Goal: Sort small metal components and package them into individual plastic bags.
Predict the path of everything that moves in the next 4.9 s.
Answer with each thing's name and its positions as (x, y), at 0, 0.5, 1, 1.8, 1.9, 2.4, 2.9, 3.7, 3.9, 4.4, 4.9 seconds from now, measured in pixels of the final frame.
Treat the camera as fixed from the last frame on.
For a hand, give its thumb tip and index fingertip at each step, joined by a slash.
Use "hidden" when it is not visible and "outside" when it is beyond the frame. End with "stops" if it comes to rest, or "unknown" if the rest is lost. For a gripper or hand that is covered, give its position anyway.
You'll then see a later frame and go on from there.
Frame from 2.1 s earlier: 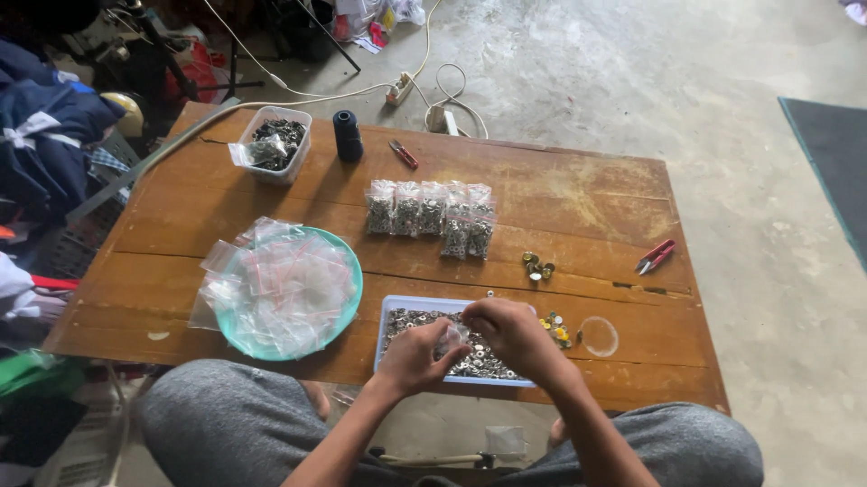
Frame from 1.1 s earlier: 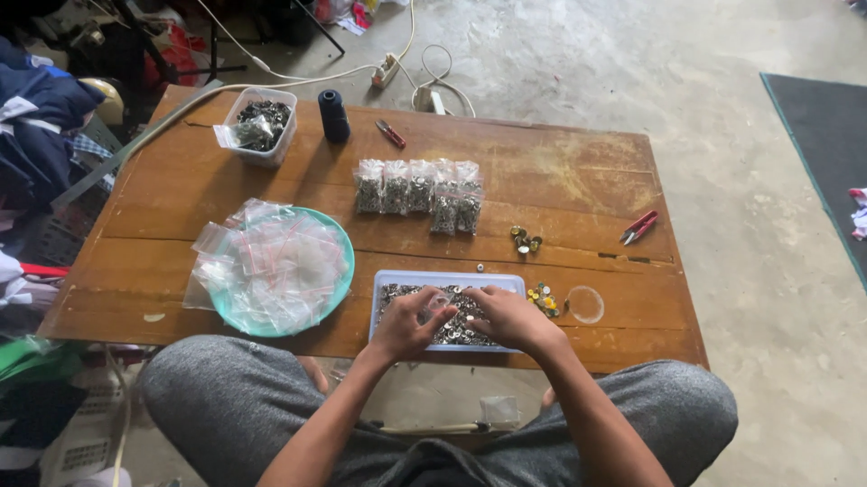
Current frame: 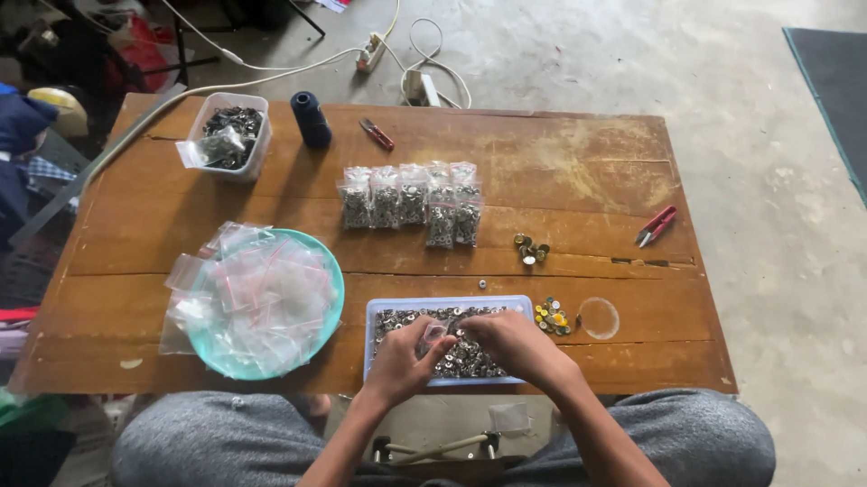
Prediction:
small clear zip bag: (432, 338) (440, 342) (441, 347) (444, 335) (444, 334) (445, 340) (448, 338) (444, 337) (427, 326) (414, 316) (424, 319)
left hand: (455, 341)/(443, 341) (461, 350)/(440, 348) (465, 354)/(439, 351) (466, 346)/(454, 331) (466, 342)/(455, 332) (473, 346)/(451, 330) (475, 347)/(452, 335) (469, 341)/(452, 334) (455, 326)/(441, 324) (440, 324)/(424, 300) (449, 327)/(441, 306)
right hand: (481, 339)/(459, 326) (457, 334)/(454, 326) (458, 342)/(446, 334) (464, 336)/(457, 335) (461, 337)/(456, 335) (460, 331)/(441, 334) (458, 323)/(441, 322) (460, 325)/(443, 329) (472, 306)/(463, 302) (425, 348)/(427, 341) (460, 332)/(458, 336)

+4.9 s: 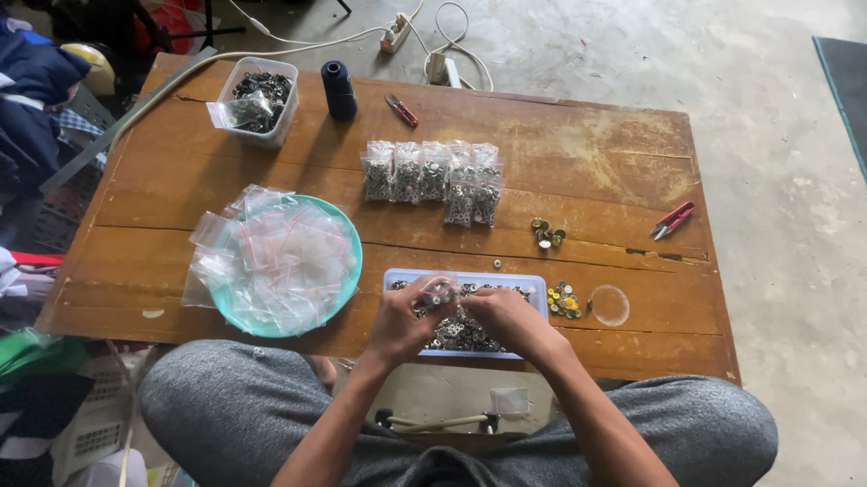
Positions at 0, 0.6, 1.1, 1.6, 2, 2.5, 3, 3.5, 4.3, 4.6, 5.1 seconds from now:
small clear zip bag: (436, 296) (439, 301) (447, 306) (452, 312) (452, 314) (452, 310) (451, 312) (434, 298) (440, 304) (430, 300) (437, 297)
left hand: (461, 305)/(454, 284) (459, 301)/(453, 296) (467, 317)/(451, 303) (467, 322)/(457, 301) (473, 322)/(457, 306) (474, 315)/(459, 301) (477, 314)/(458, 304) (461, 304)/(448, 289) (468, 324)/(453, 295) (457, 299)/(452, 293) (462, 299)/(453, 293)
right hand: (469, 314)/(467, 318) (481, 308)/(472, 310) (478, 303)/(469, 301) (473, 302)/(460, 292) (472, 308)/(454, 302) (470, 301)/(455, 299) (470, 303)/(451, 297) (486, 291)/(470, 285) (475, 336)/(467, 319) (482, 323)/(475, 319) (476, 296)/(466, 293)

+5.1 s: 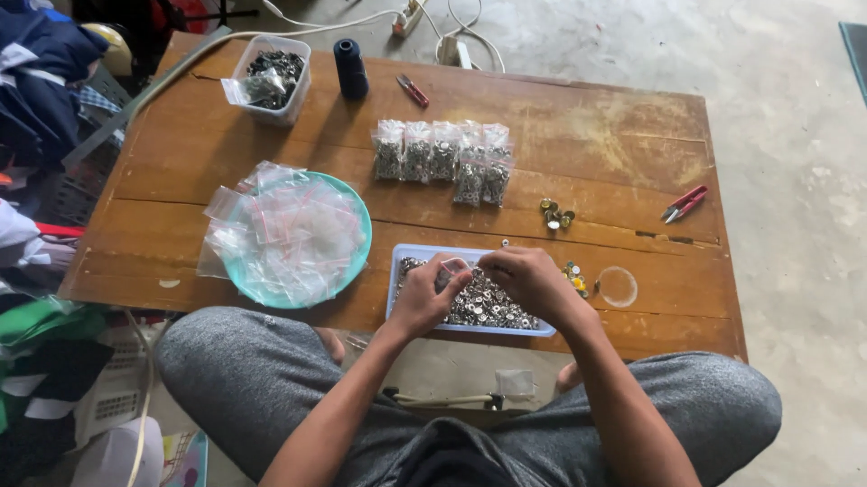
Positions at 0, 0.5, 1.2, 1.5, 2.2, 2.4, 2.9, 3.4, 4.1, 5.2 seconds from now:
small clear zip bag: (451, 273) (462, 292) (436, 277) (436, 277) (442, 284) (442, 285) (443, 284) (443, 283) (448, 289) (457, 301)
left hand: (476, 275)/(467, 270) (479, 297)/(472, 288) (459, 275)/(452, 276) (456, 274)/(447, 272) (463, 282)/(454, 281) (465, 284)/(455, 281) (467, 283)/(458, 281) (463, 282)/(453, 278) (470, 287)/(458, 284) (484, 306)/(473, 295)
right hand: (490, 273)/(480, 269) (484, 281)/(466, 275) (496, 312)/(498, 297) (465, 321)/(456, 296) (481, 294)/(473, 291) (493, 297)/(489, 296) (487, 306)/(504, 300) (464, 331)/(464, 309) (492, 301)/(486, 298) (484, 295)/(471, 288)

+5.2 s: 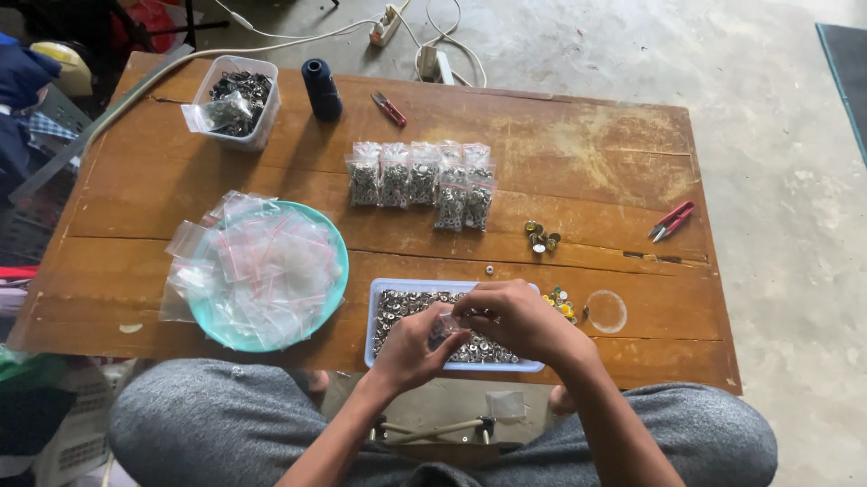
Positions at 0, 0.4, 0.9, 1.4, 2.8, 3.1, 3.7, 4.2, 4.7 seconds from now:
right hand: (470, 323)/(456, 317) (472, 331)/(460, 318) (479, 317)/(471, 312) (474, 330)/(472, 315) (475, 332)/(477, 333) (476, 324)/(471, 325) (467, 320)/(452, 311) (476, 314)/(458, 304) (451, 330)/(449, 317)

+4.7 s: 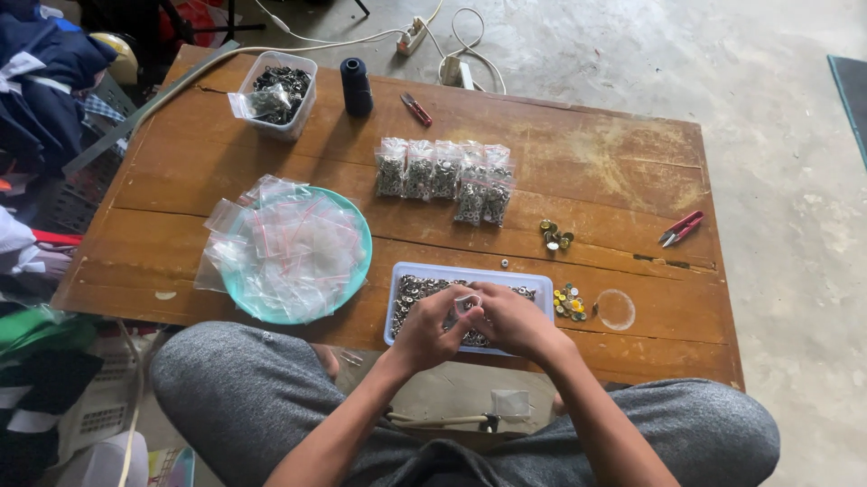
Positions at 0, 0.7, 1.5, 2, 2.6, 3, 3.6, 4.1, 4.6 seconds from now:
small clear zip bag: (463, 308) (458, 300) (466, 303) (453, 296) (452, 291) (450, 293) (448, 292) (457, 300) (464, 309)
left hand: (481, 308)/(479, 304) (464, 313)/(465, 291) (477, 317)/(472, 303) (478, 302)/(472, 295) (475, 297)/(467, 284) (475, 296)/(466, 293) (470, 295)/(459, 290) (484, 306)/(465, 302) (487, 318)/(472, 307)
right hand: (468, 311)/(466, 301) (495, 316)/(480, 299) (495, 298)/(475, 288) (503, 300)/(489, 296) (488, 315)/(483, 289) (489, 312)/(488, 291) (492, 324)/(480, 315) (495, 302)/(485, 289) (489, 304)/(468, 287)

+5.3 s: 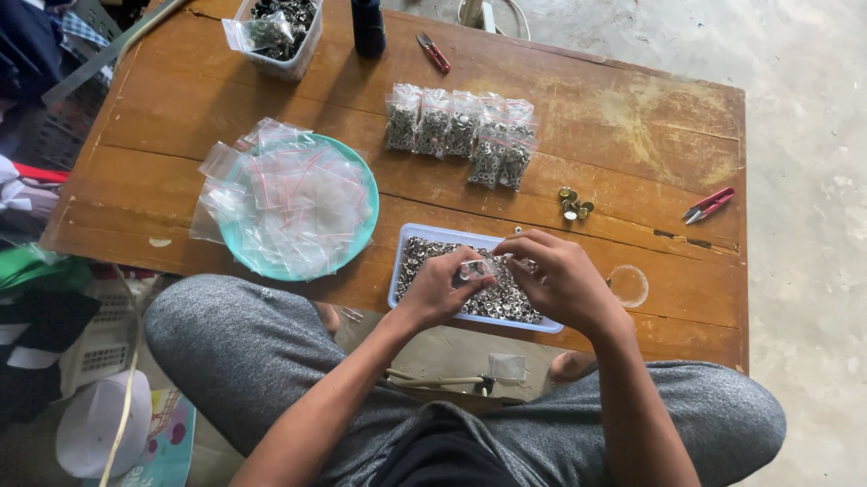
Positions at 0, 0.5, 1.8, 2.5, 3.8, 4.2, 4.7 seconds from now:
small clear zip bag: (473, 272) (475, 271) (470, 272) (471, 274) (469, 268) (463, 264) (455, 267)
left hand: (498, 281)/(486, 272) (495, 285)/(491, 268) (490, 292)/(487, 267) (491, 290)/(494, 265) (482, 269)/(477, 276) (466, 266)/(464, 264) (456, 272)/(449, 263)
right hand: (510, 265)/(493, 253) (496, 276)/(481, 271) (498, 272)/(482, 256) (498, 274)/(484, 257) (501, 274)/(487, 261) (507, 273)/(497, 256) (511, 273)/(502, 256)

